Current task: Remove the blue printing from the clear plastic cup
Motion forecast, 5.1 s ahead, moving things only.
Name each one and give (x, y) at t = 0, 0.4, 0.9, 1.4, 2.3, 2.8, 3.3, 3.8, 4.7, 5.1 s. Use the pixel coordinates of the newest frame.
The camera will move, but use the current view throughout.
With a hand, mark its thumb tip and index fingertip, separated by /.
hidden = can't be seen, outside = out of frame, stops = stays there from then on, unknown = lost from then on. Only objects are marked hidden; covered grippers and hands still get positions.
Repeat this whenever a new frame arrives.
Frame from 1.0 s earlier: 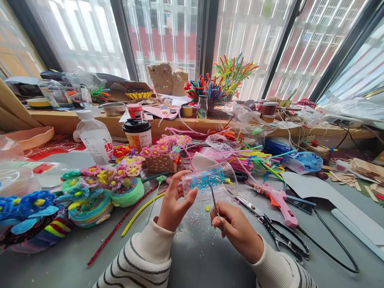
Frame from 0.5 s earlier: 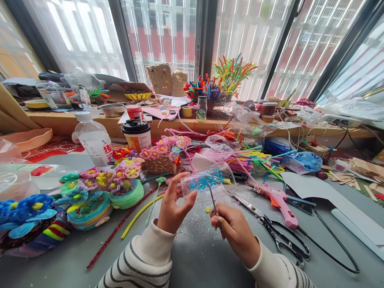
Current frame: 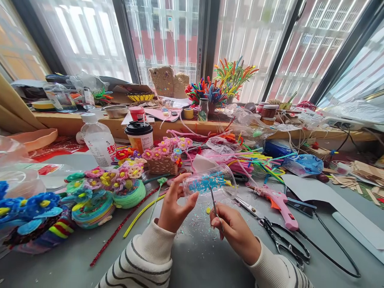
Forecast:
small metal scissors: (215, 209) (215, 207) (216, 207) (216, 205) (219, 206) (219, 206) (219, 206) (220, 207) (223, 207) (219, 212)
right hand: (213, 219)/(217, 227) (212, 213)/(218, 227) (215, 216)/(218, 224) (214, 213)/(217, 223) (216, 215)/(221, 225) (217, 212)/(220, 227) (218, 216)/(219, 224) (220, 216)/(220, 225) (229, 218)/(224, 231) (222, 222)/(223, 237)

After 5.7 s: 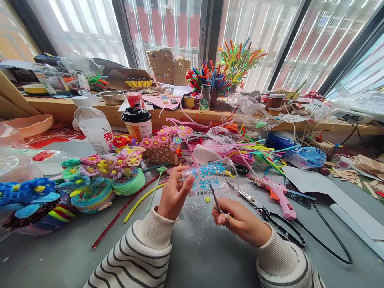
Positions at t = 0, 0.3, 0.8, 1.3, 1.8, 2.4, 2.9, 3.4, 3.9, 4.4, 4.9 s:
clear plastic cup with blue printing: (210, 177) (211, 180) (212, 183) (208, 167) (208, 173) (210, 175) stops
left hand: (193, 176)/(189, 170) (192, 175)/(189, 173) (192, 174)/(191, 179) (198, 180)/(190, 164) (201, 184)/(193, 167) (203, 188)/(196, 169) (205, 192)/(198, 168) (204, 191)/(197, 168) (203, 191)/(197, 168) stops
right hand: (220, 218)/(222, 224) (220, 219)/(221, 225) (222, 222)/(220, 227) (219, 219)/(222, 220) (215, 223)/(219, 222) (214, 216)/(215, 218) (214, 212)/(217, 216) (214, 207)/(220, 215) (213, 206)/(223, 215) (212, 211)/(221, 214) (214, 209)/(222, 215)

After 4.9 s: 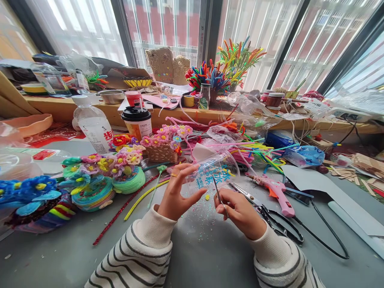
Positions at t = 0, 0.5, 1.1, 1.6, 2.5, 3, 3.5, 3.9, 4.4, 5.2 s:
left hand: (203, 190)/(199, 169) (202, 189)/(198, 168) (204, 192)/(201, 170) (202, 190)/(199, 169) (203, 190)/(199, 169) (204, 191)/(202, 171) (203, 191)/(202, 171) (205, 194)/(194, 162) (197, 177)/(192, 163) (198, 181)/(191, 164)

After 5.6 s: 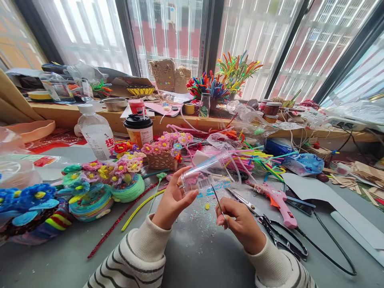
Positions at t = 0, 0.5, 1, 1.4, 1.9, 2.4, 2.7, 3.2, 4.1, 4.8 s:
clear plastic cup with blue printing: (211, 177) (211, 179) (212, 179) (212, 179) (213, 184) (212, 183) (211, 180) (211, 182) (215, 184) (214, 184)
left hand: (198, 190)/(190, 169) (199, 190)/(193, 173) stops
right hand: (214, 217)/(223, 224) (213, 217)/(226, 221) (220, 220)/(223, 222) (220, 220)/(223, 222) (220, 219)/(222, 223) (216, 216)/(219, 223) (214, 216)/(216, 221) (214, 214)/(218, 225) (219, 216)/(222, 223) (215, 211)/(217, 220)

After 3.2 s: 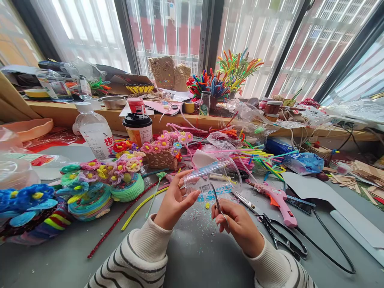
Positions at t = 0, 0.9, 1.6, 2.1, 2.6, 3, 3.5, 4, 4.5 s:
left hand: (200, 191)/(193, 173) (202, 192)/(197, 176) (202, 192)/(195, 174) (203, 192)/(195, 172) (203, 198)/(196, 172) (204, 196)/(195, 171) (201, 193)/(195, 170) stops
right hand: (215, 214)/(218, 224) (220, 216)/(222, 222) (215, 211)/(218, 219) (218, 213)/(216, 221) (219, 216)/(218, 220) (216, 212)/(216, 221) (217, 212)/(219, 224) (222, 217)/(224, 223) (220, 212)/(225, 223)

